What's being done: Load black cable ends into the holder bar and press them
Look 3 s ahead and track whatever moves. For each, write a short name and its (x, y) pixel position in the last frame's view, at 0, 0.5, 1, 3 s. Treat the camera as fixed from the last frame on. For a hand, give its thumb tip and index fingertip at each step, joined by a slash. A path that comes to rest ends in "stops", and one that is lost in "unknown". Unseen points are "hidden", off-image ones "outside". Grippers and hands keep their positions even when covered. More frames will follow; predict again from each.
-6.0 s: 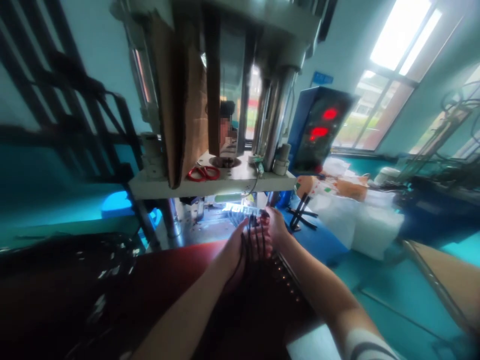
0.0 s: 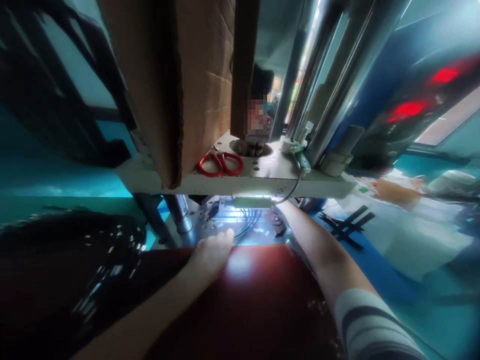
left hand: (223, 241)/(227, 245) (237, 238)/(233, 233) (229, 215)/(238, 212) (238, 211)/(252, 201)

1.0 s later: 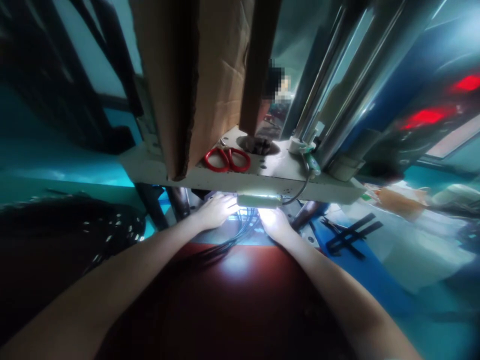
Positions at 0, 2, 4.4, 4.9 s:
left hand: (230, 212)/(239, 211) (239, 209)/(254, 201) (231, 205)/(234, 194) (229, 201)/(235, 197)
right hand: (261, 213)/(256, 208) (270, 210)/(267, 212) (251, 199)/(247, 201) unknown

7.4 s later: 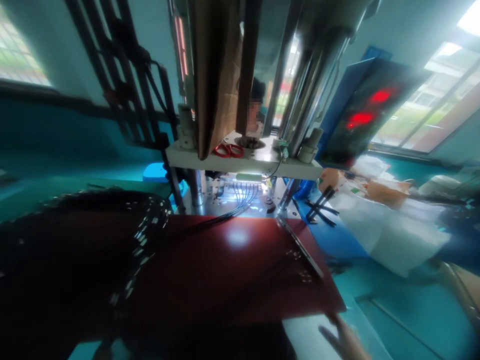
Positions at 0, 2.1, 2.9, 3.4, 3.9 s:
bundle of black cables: (277, 275) (277, 275) (274, 270) (272, 258) (278, 261)

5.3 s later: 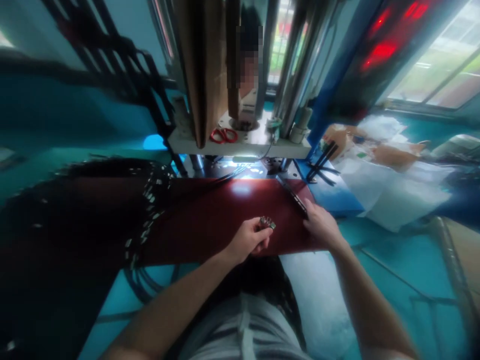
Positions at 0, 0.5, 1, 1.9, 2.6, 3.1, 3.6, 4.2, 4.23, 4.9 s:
black holder bar: (293, 197) (283, 204) (283, 204) (279, 210) (271, 210) stops
bundle of black cables: (263, 227) (261, 223) (266, 235) (259, 223) (259, 221) (257, 222) stops
left hand: (274, 228)/(269, 233) (276, 229)/(269, 230) (282, 236)/(278, 246) (275, 224)/(270, 226) (273, 221)/(269, 227) (275, 222)/(268, 228) (266, 211)/(264, 219) (270, 215)/(262, 220) (271, 215)/(263, 221) (261, 211)/(261, 215)
right hand: (301, 217)/(299, 203) (289, 226)/(287, 221) (292, 223)/(283, 222) (286, 224)/(279, 216) (282, 224)/(275, 210) stops

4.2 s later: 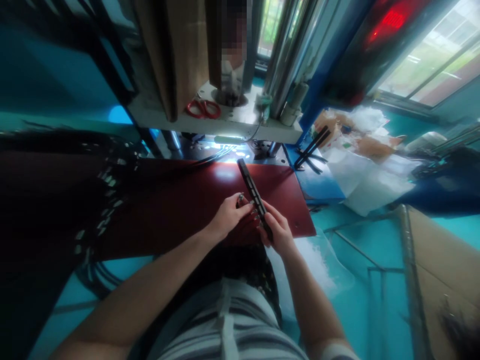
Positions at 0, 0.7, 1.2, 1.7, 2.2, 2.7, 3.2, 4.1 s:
black holder bar: (255, 199) (254, 199) (251, 200) (248, 201) (246, 200) stops
bundle of black cables: (241, 208) (237, 208) (236, 210) (231, 213) (228, 213) stops
left hand: (255, 203)/(247, 208) (245, 198)/(245, 202) (247, 199)/(241, 205) (235, 189)/(233, 197) (241, 195)/(232, 199) (238, 189)/(232, 196) (230, 184)/(232, 193) (234, 184)/(231, 194)
right hand: (266, 213)/(259, 199) (264, 212)/(258, 199) (263, 213)/(255, 200) (260, 214)/(254, 201) (261, 215)/(253, 203) (258, 215)/(251, 203) (261, 214)/(253, 204) (255, 214)/(249, 203)

